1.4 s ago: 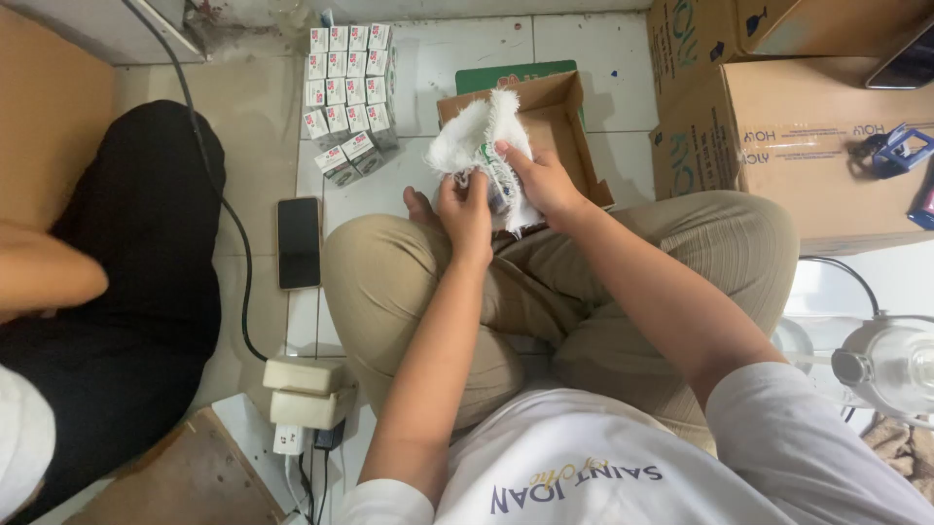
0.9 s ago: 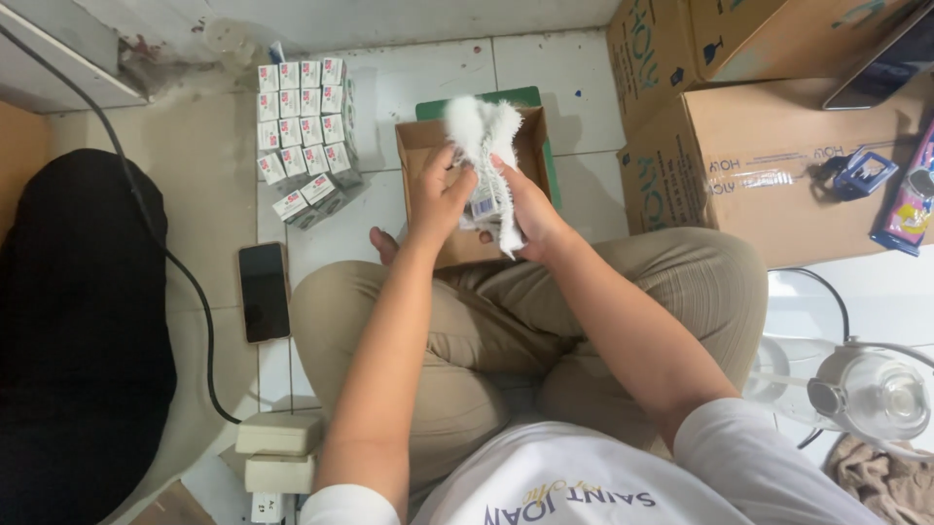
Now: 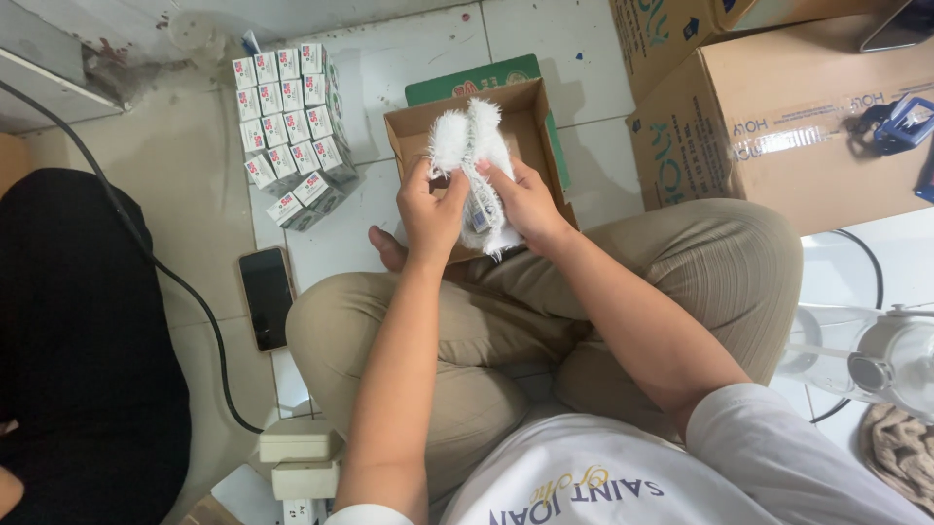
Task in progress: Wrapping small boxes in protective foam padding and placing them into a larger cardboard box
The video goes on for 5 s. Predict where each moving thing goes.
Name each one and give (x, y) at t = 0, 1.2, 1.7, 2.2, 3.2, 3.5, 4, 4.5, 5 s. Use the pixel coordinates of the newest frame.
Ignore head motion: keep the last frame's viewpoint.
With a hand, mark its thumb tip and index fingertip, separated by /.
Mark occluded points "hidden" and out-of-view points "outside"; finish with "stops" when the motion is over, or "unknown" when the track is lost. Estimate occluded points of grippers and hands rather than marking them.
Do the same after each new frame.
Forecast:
fluffy white cloth: (473, 160) (469, 165) (471, 163) (478, 168) (483, 161) (492, 165) (494, 167) (488, 145) (469, 149)
small green and white carton: (479, 200) (483, 193) (478, 196) (483, 205) (485, 223) (489, 202) (493, 200) (493, 214) (499, 180)
left hand: (462, 172)/(452, 181) (451, 188)/(450, 171) (449, 182)/(452, 161) (468, 196)/(457, 155) (475, 195)/(465, 172) (476, 198)/(466, 172) (471, 197)/(466, 178) (493, 201)/(474, 148) (460, 160)/(483, 162)
right hand: (478, 161)/(478, 168) (495, 151)/(479, 181) (492, 153)/(472, 174) (485, 161)/(473, 186) (471, 176)/(478, 191) (504, 144)/(484, 191) (513, 141)/(493, 191) (463, 170)/(476, 160) (446, 190)/(477, 122)

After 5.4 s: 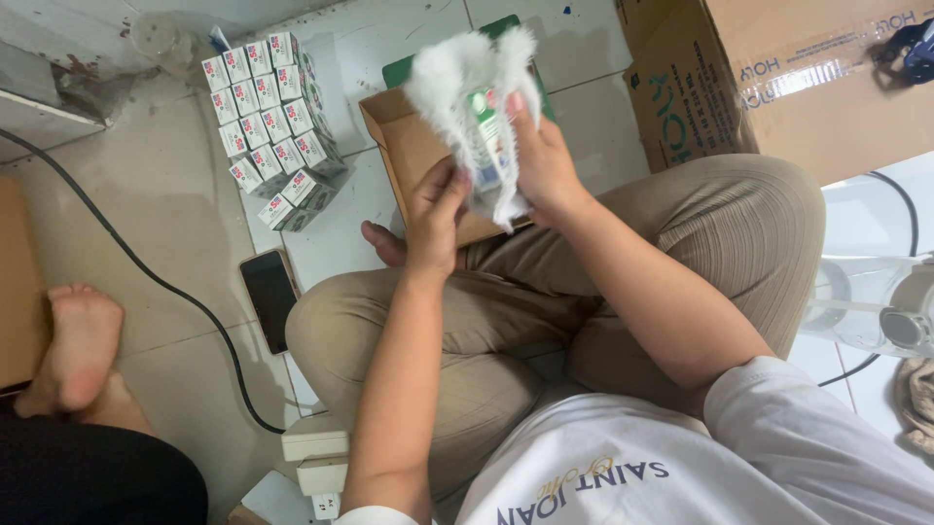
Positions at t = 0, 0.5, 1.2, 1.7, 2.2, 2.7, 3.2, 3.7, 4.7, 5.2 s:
fluffy white cloth: (476, 105) (504, 114) (489, 123) (493, 114) (481, 112) (504, 107) (487, 121) (491, 111) (470, 98) (479, 86)
small green and white carton: (486, 134) (498, 123) (485, 136) (479, 126) (488, 120) (496, 113) (470, 121) (468, 111) (448, 98) (464, 86)
shallow open cardboard box with green flap: (460, 143) (460, 143) (460, 143) (460, 143) (460, 143) (460, 143) (460, 143) (460, 143) (460, 143) (457, 107)
left hand: (463, 178)/(476, 163) (499, 205)/(492, 151) (491, 189)/(446, 137) (485, 177)/(475, 149) (501, 197)/(476, 140) (536, 222)/(496, 148) (504, 197)/(475, 137) (517, 190)/(474, 133) (524, 153)/(457, 121) (497, 195)/(468, 154)
right hand: (520, 105)/(488, 121) (531, 105)/(500, 115) (496, 122)/(476, 123) (493, 120)/(486, 110) (472, 136)/(484, 94) (517, 103)/(494, 112) (489, 113)/(481, 130) (482, 106)/(479, 118) (458, 77)/(465, 89) (478, 56)/(474, 74)

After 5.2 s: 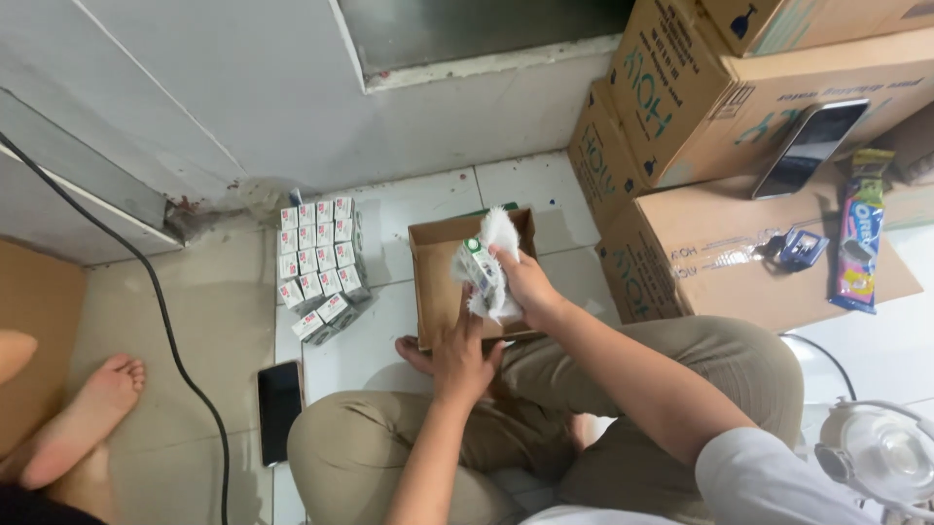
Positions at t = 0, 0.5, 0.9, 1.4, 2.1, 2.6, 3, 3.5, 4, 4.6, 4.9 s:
fluffy white cloth: (492, 265) (489, 264) (477, 281) (485, 278) (475, 297) (467, 296) (459, 296) (467, 292) (473, 294) (485, 289) (476, 293)
small green and white carton: (480, 264) (478, 264) (464, 282) (473, 272) (458, 288) (449, 289) (443, 294) (450, 292) (455, 290) (474, 295) (472, 298)
left hand: (499, 349)/(478, 313) (512, 336)/(481, 313) (447, 304)/(404, 328) (513, 315)/(475, 277) (465, 326)/(460, 296) (450, 330)/(456, 311) (457, 321)/(435, 303) (456, 313)/(430, 286) (457, 304)/(434, 273) (484, 312)/(453, 274) (470, 316)/(441, 277)
right hand: (493, 246)/(489, 257) (491, 244)/(486, 254) (473, 263)/(471, 270) (489, 268)/(485, 278) (472, 281)/(471, 293) (458, 290)/(465, 291) (454, 296)/(456, 286) (464, 282)/(463, 293) (463, 295)/(466, 273) (479, 273)/(472, 290) (456, 305)/(465, 278)

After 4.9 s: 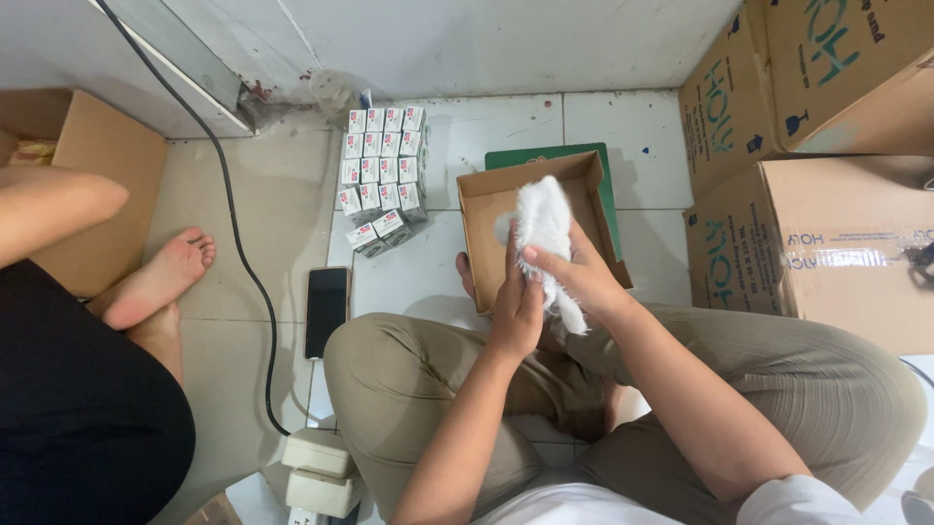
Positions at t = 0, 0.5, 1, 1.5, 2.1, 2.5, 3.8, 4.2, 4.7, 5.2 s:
fluffy white cloth: (544, 241) (546, 238) (546, 246) (504, 260) (502, 254) (507, 258) (526, 272) (535, 266) (505, 250) (521, 250)
small green and white carton: (537, 245) (532, 250) (520, 269) (487, 258) (493, 241) hidden hidden hidden hidden hidden
left hand: (533, 267)/(507, 215) (546, 261)/(524, 236) (510, 261)/(509, 249) (482, 251)/(494, 247) (478, 255)/(485, 238) (500, 257)/(478, 241) (503, 279)/(517, 256) (513, 276)/(531, 274) (473, 245)/(495, 241) (520, 264)/(527, 241)
right hand: (519, 251)/(534, 219) (548, 220)/(535, 236) (594, 196)/(564, 208) (504, 277)/(497, 249) (505, 273)/(508, 252) (502, 287)/(506, 270) (509, 261)/(522, 254) (541, 233)/(536, 253) (510, 284)/(497, 240) (535, 244)/(507, 213)

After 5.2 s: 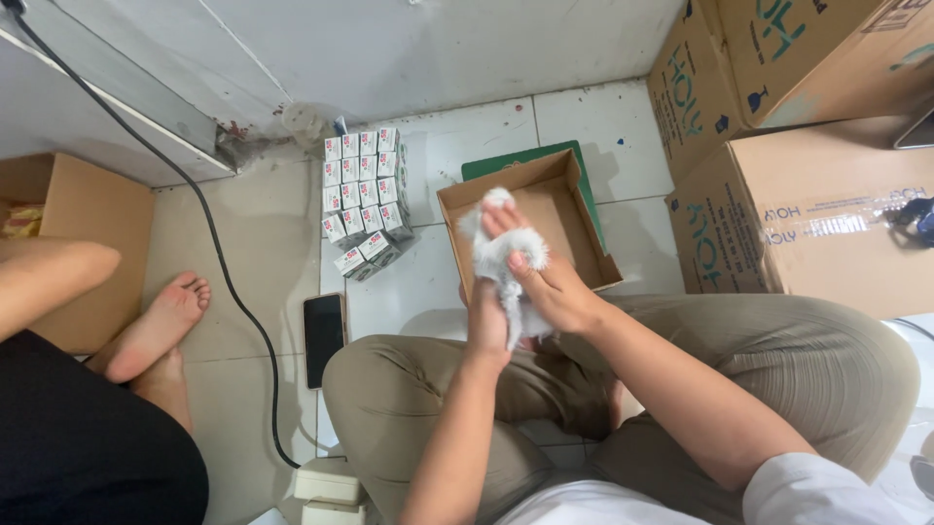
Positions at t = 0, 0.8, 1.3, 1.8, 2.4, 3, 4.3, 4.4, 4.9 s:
fluffy white cloth: (501, 255) (481, 253) (514, 287) (540, 287) (529, 286) (469, 269) (530, 198) (519, 199) (504, 219)
small green and white carton: hidden hidden hidden hidden hidden (453, 248) (531, 202) (520, 202) (504, 219)
left hand: (502, 269)/(507, 245) (458, 262)/(479, 250) (511, 285)/(494, 237) (518, 305)/(519, 264) (507, 289)/(511, 250) (442, 269)/(463, 267) (511, 217)/(511, 193) (501, 218)/(509, 204) (486, 232)/(433, 254)
right hand: (509, 249)/(481, 221) (489, 283)/(465, 246) (504, 266)/(493, 225) (534, 226)/(531, 255) (520, 232)/(519, 224) (487, 300)/(458, 258) (549, 247)/(541, 179) (520, 256)/(527, 180) (503, 276)/(514, 212)

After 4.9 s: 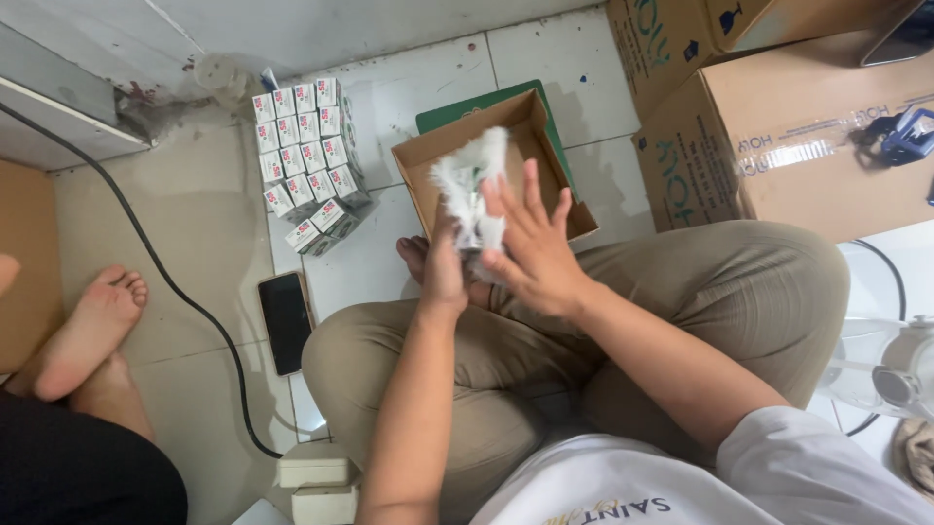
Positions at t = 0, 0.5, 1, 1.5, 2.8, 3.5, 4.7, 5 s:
fluffy white cloth: (473, 193) (453, 196) (470, 193) (470, 189) (503, 239) (495, 225) (527, 256) (540, 261)
small green and white carton: (473, 193) (458, 221) (459, 213) (460, 206) (485, 221) (484, 223) (524, 253) (532, 247)
left hand: (455, 208)/(401, 236) (452, 197)/(426, 185) (448, 229)/(462, 206) (431, 215)/(457, 206) (480, 214)/(465, 207) (499, 232)/(460, 208) (525, 268)/(519, 248) (528, 256)/(528, 249)
right hand: (481, 257)/(485, 186) (487, 295)/(470, 219) (478, 288)/(471, 209) (515, 225)/(490, 183) (517, 223)/(517, 213) (539, 215)/(522, 223) (551, 275)/(520, 242) (535, 289)/(524, 240)

